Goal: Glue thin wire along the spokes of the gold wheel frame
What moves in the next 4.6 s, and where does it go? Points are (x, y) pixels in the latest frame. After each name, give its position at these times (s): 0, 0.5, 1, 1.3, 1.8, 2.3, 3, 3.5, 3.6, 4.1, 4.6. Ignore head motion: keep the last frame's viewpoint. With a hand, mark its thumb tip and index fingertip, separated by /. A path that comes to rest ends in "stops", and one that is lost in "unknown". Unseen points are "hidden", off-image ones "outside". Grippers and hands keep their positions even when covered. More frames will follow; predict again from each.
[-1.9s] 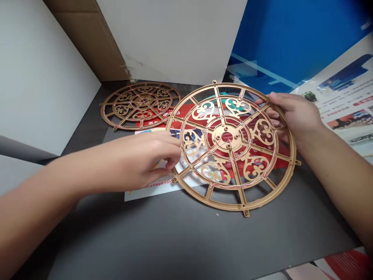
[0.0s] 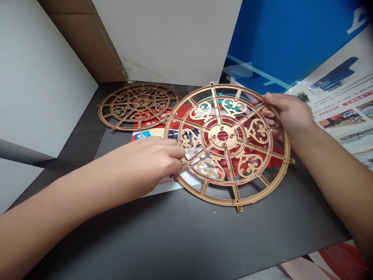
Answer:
gold ornamental wheel frame: (223, 136) (222, 137) (222, 137) (223, 137) (222, 137) (219, 140) (211, 144) (208, 150) (209, 150) (210, 155) (211, 157)
left hand: (166, 165)/(171, 180) (164, 165)/(170, 181) (155, 165)/(147, 177) unknown

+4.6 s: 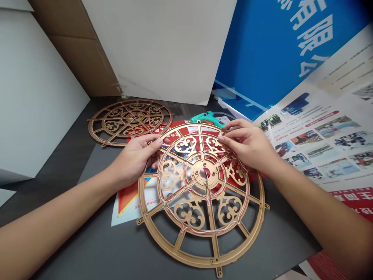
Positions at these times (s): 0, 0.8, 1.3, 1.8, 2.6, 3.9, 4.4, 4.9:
right hand: (218, 137)/(219, 143) (223, 134)/(227, 139) (246, 111)/(243, 122) (236, 152)/(217, 160) (232, 150)/(219, 157) (219, 151)/(223, 157) (221, 136)/(224, 145) (229, 127)/(239, 136)

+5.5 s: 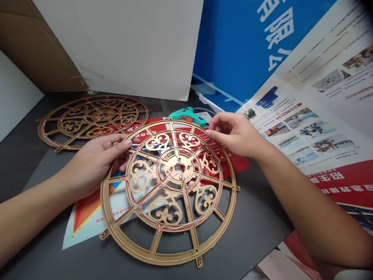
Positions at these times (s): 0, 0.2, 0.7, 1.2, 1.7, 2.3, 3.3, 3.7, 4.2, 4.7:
right hand: (202, 133)/(208, 134) (206, 142)/(200, 146) (204, 147)/(200, 152) (203, 141)/(202, 147) (213, 149)/(201, 155) (211, 154)/(200, 162) (215, 149)/(200, 162) (213, 149)/(197, 165) (212, 149)/(204, 162) (219, 143)/(210, 154)

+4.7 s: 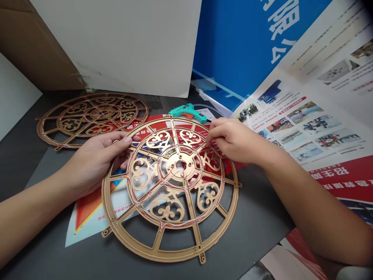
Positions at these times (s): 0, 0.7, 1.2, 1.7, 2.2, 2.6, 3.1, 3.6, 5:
right hand: (220, 140)/(211, 151) (217, 147)/(198, 157) (215, 150)/(196, 160) (205, 162)/(205, 163) (205, 150)/(204, 150) (199, 164)/(200, 161) (197, 150)/(203, 156) (206, 162)/(207, 157) (195, 149)/(202, 155)

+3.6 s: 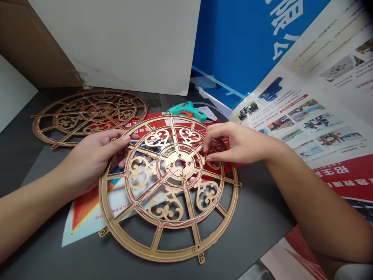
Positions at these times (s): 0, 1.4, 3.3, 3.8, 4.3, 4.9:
gold ornamental wheel frame: (180, 165) (180, 165) (161, 148) (160, 150) (155, 143) (154, 142)
right hand: (205, 160)/(207, 155) (195, 147)/(202, 154) (198, 138)/(196, 149) (210, 142)/(209, 152) (216, 128)/(214, 142) (206, 140)/(200, 144)

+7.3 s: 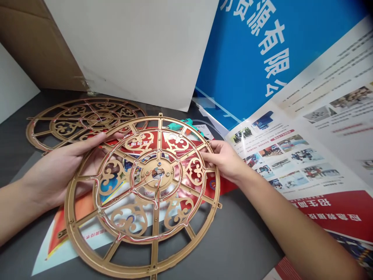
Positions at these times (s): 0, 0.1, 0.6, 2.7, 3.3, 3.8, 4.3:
gold ornamental wheel frame: (158, 174) (158, 174) (158, 176) (155, 180) (156, 188) stops
left hand: (101, 140)/(119, 133) (101, 141)/(122, 134) (102, 142)/(126, 135) (104, 143)/(123, 135) (106, 145)/(124, 137) (107, 145)/(125, 138) (109, 144)/(128, 137)
right hand: (192, 159)/(199, 153) (193, 159)/(195, 149) (190, 160)/(197, 165) (202, 154)/(201, 153) (183, 166)/(177, 153) unknown

